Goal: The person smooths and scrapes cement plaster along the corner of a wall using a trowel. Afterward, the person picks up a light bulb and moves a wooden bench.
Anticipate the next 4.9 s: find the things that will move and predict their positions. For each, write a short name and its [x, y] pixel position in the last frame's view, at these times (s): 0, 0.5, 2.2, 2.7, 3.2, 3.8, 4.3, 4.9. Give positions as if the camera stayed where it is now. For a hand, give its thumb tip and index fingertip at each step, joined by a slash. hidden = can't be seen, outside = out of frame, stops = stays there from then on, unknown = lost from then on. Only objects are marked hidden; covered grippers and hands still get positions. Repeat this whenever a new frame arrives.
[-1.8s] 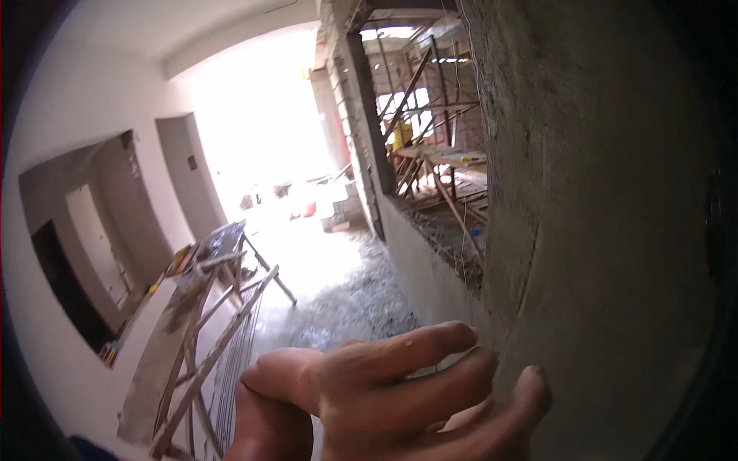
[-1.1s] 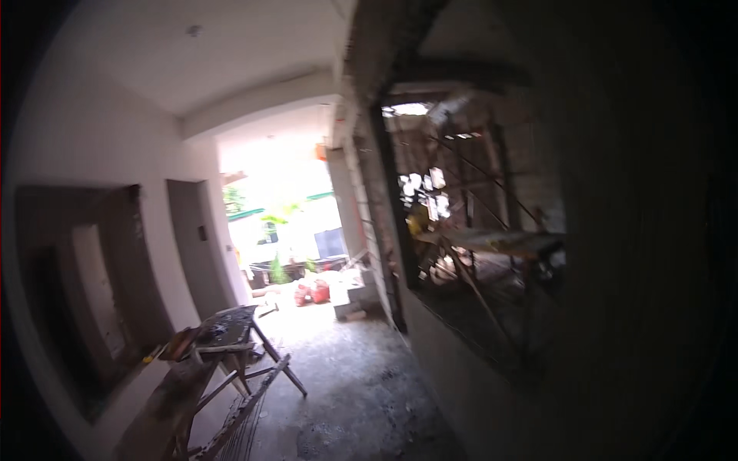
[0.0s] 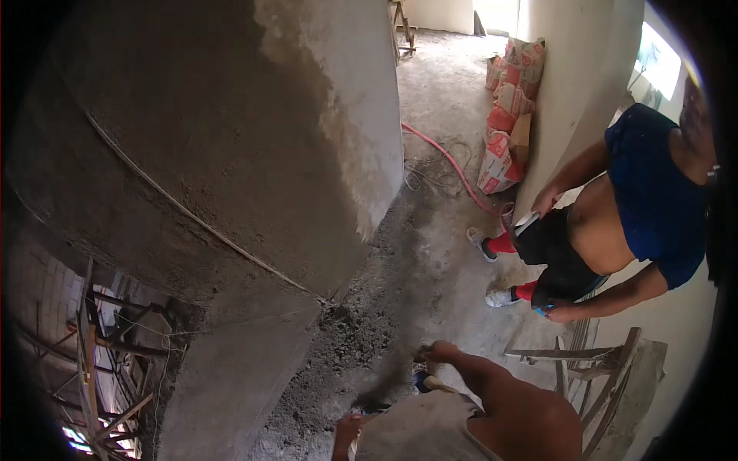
metal trowel with dark handle: [422, 355] [459, 364] outside hidden hidden hidden hidden hidden
left hand: [358, 416]/[358, 416] [354, 379]/[357, 380] [434, 159]/[432, 156] [398, 210]/[399, 207] [395, 202]/[397, 205] [390, 18]/[387, 16] [391, 15]/[385, 10] [396, 1]/outside
right hand: [430, 353]/[437, 352] [466, 369]/[475, 372] outside [559, 308]/[569, 300] [509, 205]/[506, 206] [462, 142]/[463, 146] [434, 43]/[427, 44] outside

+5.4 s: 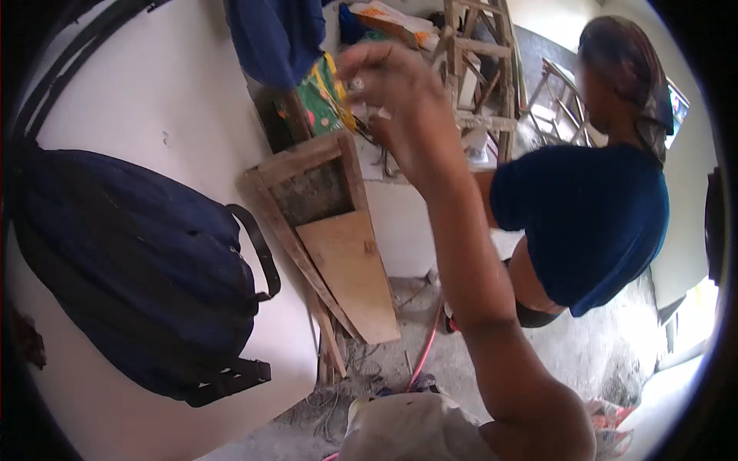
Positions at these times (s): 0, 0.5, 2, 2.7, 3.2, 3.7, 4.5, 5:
white light bulb: [423, 452] [423, 452] hidden hidden hidden [594, 173] outside outside
right hand: [371, 74]/[349, 59] [401, 100]/[408, 96] [398, 135]/[399, 124] [404, 137]/[404, 127] [403, 138]/[394, 130] [433, 99]/[423, 91] [289, 454]/[286, 451] [246, 411]/[254, 406]

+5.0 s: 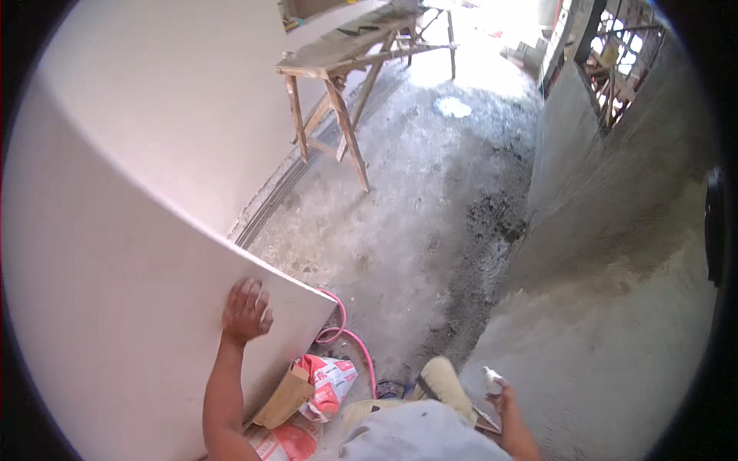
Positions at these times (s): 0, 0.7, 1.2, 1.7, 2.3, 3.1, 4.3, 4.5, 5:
white light bulb: [494, 381] [429, 121] [510, 223] [472, 155] [487, 140] [391, 27] [345, 21] [349, 30] [350, 31]
long wooden bench: [363, 40] [363, 40] [345, 63] [363, 41] [352, 59] [390, 73] stops
left hand: [267, 307]/[264, 290] [334, 159]/[332, 158] [308, 78]/[312, 89] [301, 90]/[305, 95] [306, 84]/[306, 95] [295, 100]/[293, 109] [321, 82]/[310, 93] [331, 88]/[309, 103] [334, 90]/[312, 106]
right hand: [496, 376]/[493, 376] [432, 118]/[430, 120] [505, 216]/[507, 222] [473, 150]/[474, 157] [487, 135]/[486, 141] [393, 28]/[392, 28] [346, 27]/[347, 23] [349, 30]/[352, 25] [351, 35]/[351, 27]

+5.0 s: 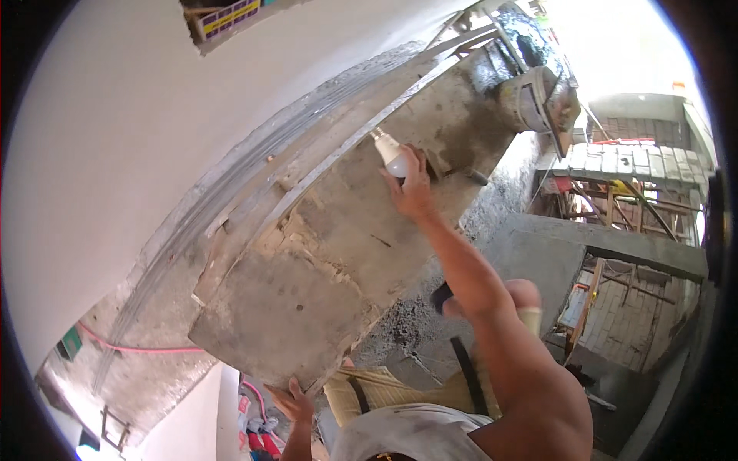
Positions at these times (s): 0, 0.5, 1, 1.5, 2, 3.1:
white light bulb: [392, 154] [395, 158] [406, 95] [420, 75] [411, 73] [403, 72]
left hand: [293, 378]/[260, 380] [293, 381]/[266, 378] [324, 255]/[272, 253] [323, 260]/[273, 260] [316, 271]/[272, 265] unknown
right hand: [386, 169]/[403, 144] [388, 174]/[407, 149] [403, 109]/[420, 79] [417, 79]/[422, 65] [413, 84]/[416, 64] [406, 81]/[407, 63]

